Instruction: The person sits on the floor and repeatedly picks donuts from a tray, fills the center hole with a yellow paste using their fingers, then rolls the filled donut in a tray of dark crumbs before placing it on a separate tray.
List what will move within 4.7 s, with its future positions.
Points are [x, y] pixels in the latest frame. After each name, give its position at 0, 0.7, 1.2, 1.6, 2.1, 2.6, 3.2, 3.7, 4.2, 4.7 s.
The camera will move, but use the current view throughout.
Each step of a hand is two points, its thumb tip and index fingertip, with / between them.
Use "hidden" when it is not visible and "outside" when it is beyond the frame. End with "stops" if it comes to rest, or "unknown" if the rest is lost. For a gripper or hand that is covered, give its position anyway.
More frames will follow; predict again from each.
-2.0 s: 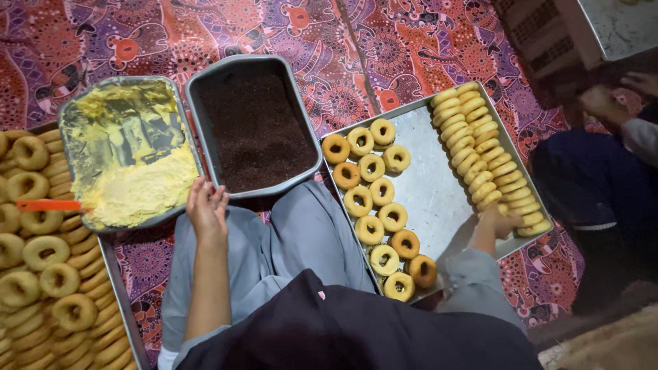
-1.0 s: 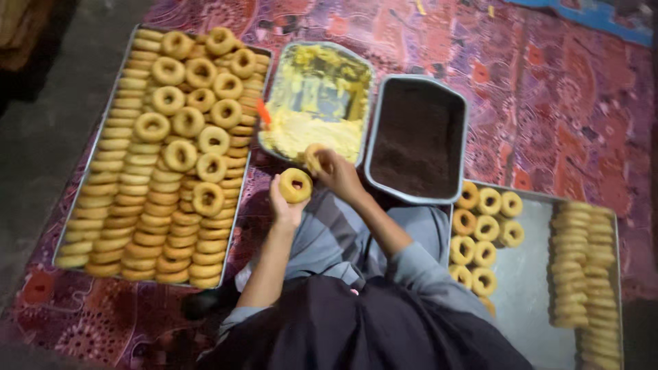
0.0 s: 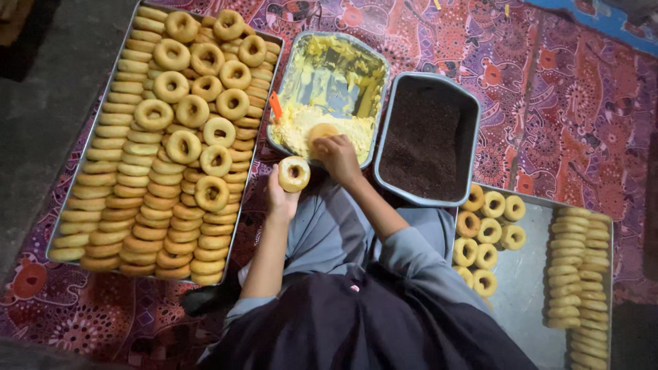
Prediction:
golden ring donut: [323, 137] [390, 155] [436, 175] [435, 156] [533, 253] [512, 258] stops
golden ring donut: [294, 174] [358, 171] [411, 161] [414, 166] [530, 258] hidden hidden hidden hidden hidden
golden ring donut: [563, 323] [563, 323] [563, 323] [563, 323] [563, 323] [563, 323] [568, 309] [439, 207] [333, 184] [299, 153]
golden ring donut: [563, 311] [563, 311] [563, 311] [563, 311] [563, 311] [563, 311] [576, 298] [447, 198] [323, 191] [288, 176]
left hand: [273, 166]/[290, 160] [343, 158]/[361, 157] [409, 163]/[403, 160] [406, 155]/[419, 154] [428, 168]/[421, 151] [426, 173]/[420, 160] [427, 183]/[424, 172] [442, 223]/[437, 202] [312, 180]/[335, 176] [268, 172]/[287, 164]
right hand: [318, 152]/[315, 143] [395, 170]/[397, 158] [457, 178]/[452, 170] [448, 164]/[468, 149] [541, 257]/[549, 264] [525, 257]/[534, 262] [601, 307]/[613, 328] [489, 207]/[472, 196] [342, 197]/[343, 184] [302, 165]/[298, 151]

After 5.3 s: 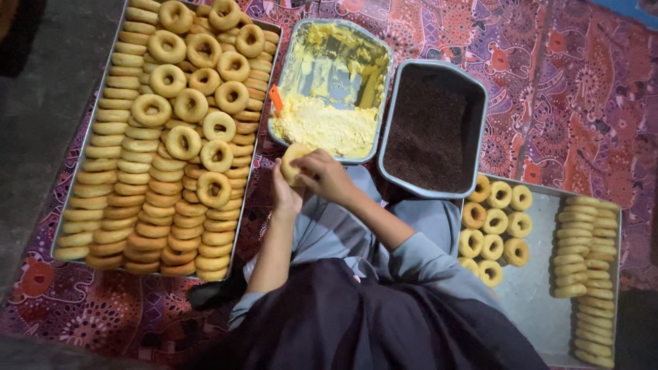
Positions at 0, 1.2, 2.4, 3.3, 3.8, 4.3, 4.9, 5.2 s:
golden ring donut: [298, 161] [344, 158] [437, 150] [511, 271] [509, 276] stops
golden ring donut: [291, 173] [326, 174] [419, 162] hidden hidden hidden hidden hidden
golden ring donut: [570, 291] [570, 291] [570, 291] [570, 291] [568, 274] [503, 225] [350, 181] [315, 123]
golden ring donut: [570, 280] [570, 280] [570, 280] [570, 280] [566, 264] [496, 233] [334, 182] [287, 174]
left hand: [275, 161]/[295, 154] [317, 167]/[327, 158] [414, 153]/[425, 152] [428, 165]/[426, 155] [418, 146]/[414, 137] [470, 194]/[467, 180] [328, 168]/[340, 167] [263, 165]/[279, 161]
right hand: [302, 177]/[299, 165] [351, 172]/[354, 159] [449, 154]/[465, 145] [515, 269]/[527, 274] [578, 268]/[600, 271] [533, 252]/[538, 234] [360, 209]/[361, 187] [311, 145]/[308, 133]

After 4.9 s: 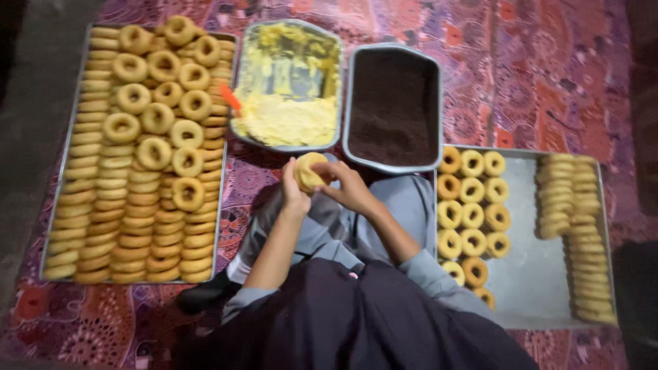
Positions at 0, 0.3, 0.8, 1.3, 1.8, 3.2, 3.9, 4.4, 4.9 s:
golden ring donut: [313, 170] [268, 120] [265, 127] [279, 122] [283, 126] [388, 120] [488, 210] [491, 262] [489, 264]
golden ring donut: [303, 176] [254, 174] [256, 169] [256, 165] [256, 162] [365, 137] [474, 217] hidden hidden
left hand: [290, 160]/[301, 158] [227, 167]/[243, 161] [232, 160]/[245, 154] [236, 162]/[250, 152] [237, 164]/[250, 150] [351, 134]/[359, 132] [378, 139]/[369, 120] [384, 138]/[379, 127] [377, 133]/[373, 124]
right hand: [318, 191]/[315, 169] [267, 140]/[261, 128] [267, 145]/[262, 133] [276, 134]/[272, 127] [282, 137]/[277, 129] [392, 134]/[394, 125] [490, 212]/[489, 208] [488, 258]/[489, 255] [488, 261]/[499, 253]

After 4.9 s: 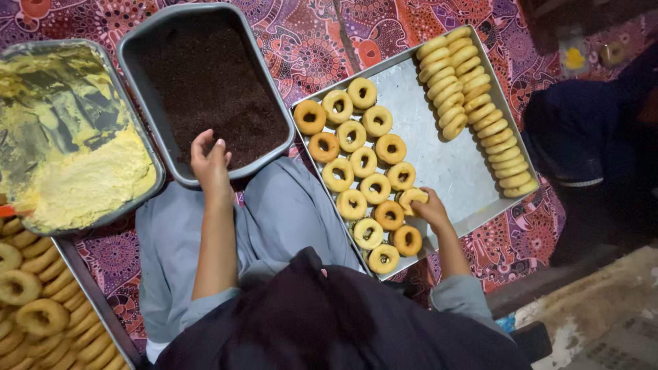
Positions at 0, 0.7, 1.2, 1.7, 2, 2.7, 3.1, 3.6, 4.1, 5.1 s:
golden ring donut: [453, 127] [454, 131] [302, 158] [149, 232] [102, 194] [82, 247] [83, 223] [89, 208] [192, 147] [237, 124]
golden ring donut: [450, 117] [358, 150] [301, 170] [194, 213] [156, 220] [152, 222] [148, 213] [155, 212] [199, 177] [262, 129]
left hand: [220, 142]/[212, 131] [210, 148]/[203, 138] [279, 176]/[288, 166] [146, 230]/[164, 212] [95, 256]/[112, 236] [80, 254]/[97, 228] [81, 257]/[96, 229] [86, 253]/[102, 225] [137, 204]/[153, 183] [223, 137]/[236, 128]
right hand: [411, 200]/[420, 185] [450, 122]/[469, 120] [311, 178]/[305, 158] [154, 259]/[144, 241] [97, 215]/[83, 205] [99, 262]/[79, 259] [97, 238]/[86, 232] [103, 229]/[88, 224] [193, 158]/[190, 149] [248, 128]/[253, 111]

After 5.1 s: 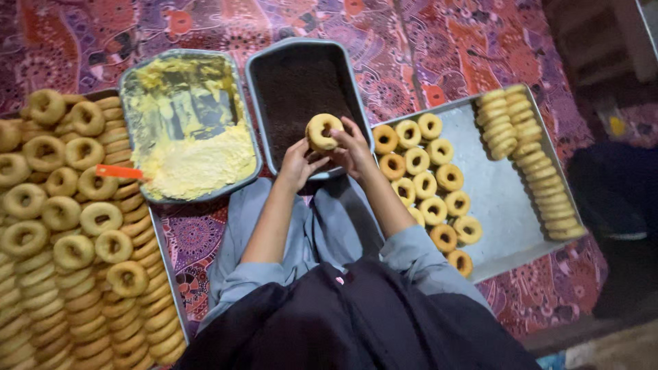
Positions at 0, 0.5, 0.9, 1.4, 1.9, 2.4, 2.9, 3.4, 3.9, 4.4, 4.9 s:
golden ring donut: [325, 131] [504, 232] [479, 254] stops
golden ring donut: [321, 145] [502, 238] hidden hidden hidden hidden hidden hidden hidden hidden hidden
golden ring donut: [504, 149] [504, 149] [504, 149] [499, 134] [389, 164] [246, 212] [177, 194] [175, 214] [185, 216] [204, 171] [320, 137]
golden ring donut: [501, 140] [501, 140] [501, 140] [494, 125] [391, 176] [245, 209] [190, 215] [193, 220] [193, 216] [204, 212] [286, 159]
left hand: [308, 142]/[317, 136] [348, 152]/[341, 139] [330, 152]/[325, 142] [300, 143]/[295, 133] [372, 178]/[362, 158] [222, 204]/[241, 194] [158, 229]/[177, 208] [166, 226]/[181, 205] [173, 226]/[186, 206] [180, 228]/[192, 209] [284, 161]/[282, 159]
right hand: [336, 135]/[340, 122] [508, 226]/[508, 222] [486, 239]/[481, 234] [493, 125]/[525, 114] [418, 176]/[401, 159] [256, 234]/[248, 217] [186, 214]/[176, 207] [189, 219]/[177, 212] [203, 226]/[191, 219] [207, 191]/[199, 183] [317, 139]/[319, 134]

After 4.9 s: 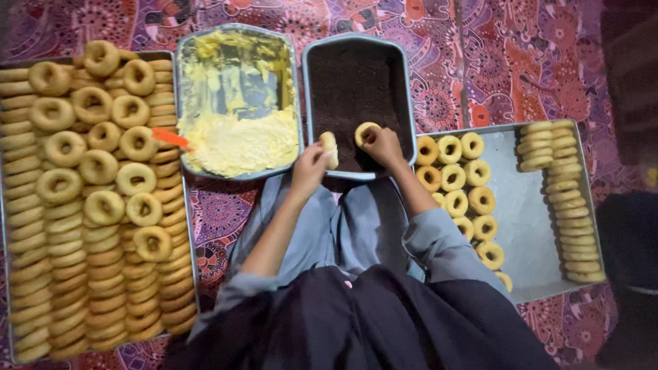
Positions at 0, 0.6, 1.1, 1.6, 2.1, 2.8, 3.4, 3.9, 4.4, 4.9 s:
golden ring donut: [367, 135] [374, 122] [396, 126] [384, 115] [404, 118] [488, 137] [494, 140] stops
golden ring donut: [328, 150] [342, 135] [347, 102] [346, 117] [390, 123] hidden hidden hidden hidden hidden
golden ring donut: [536, 163] [536, 163] [536, 163] [536, 163] [536, 163] [536, 163] [529, 169] [377, 163] [249, 170] [224, 173]
golden ring donut: [536, 154] [536, 154] [536, 154] [536, 154] [536, 154] [536, 154] [528, 162] [360, 180] [248, 191] [232, 195]
left hand: [329, 153]/[326, 150] [325, 134]/[336, 129] [348, 109]/[343, 105] [331, 118]/[342, 112] [362, 126]/[363, 123] [310, 149]/[301, 139] [314, 144]/[305, 133] [349, 168]/[369, 166] [230, 197]/[240, 181] [209, 198]/[218, 184]
right hand: [364, 137]/[366, 132] [383, 131]/[380, 117] [401, 134]/[399, 127] [384, 131]/[382, 120] [415, 120]/[417, 113] [495, 133]/[495, 134] [538, 155]/[551, 165] [392, 168]/[387, 156] [245, 182]/[246, 168] [228, 191]/[219, 182]

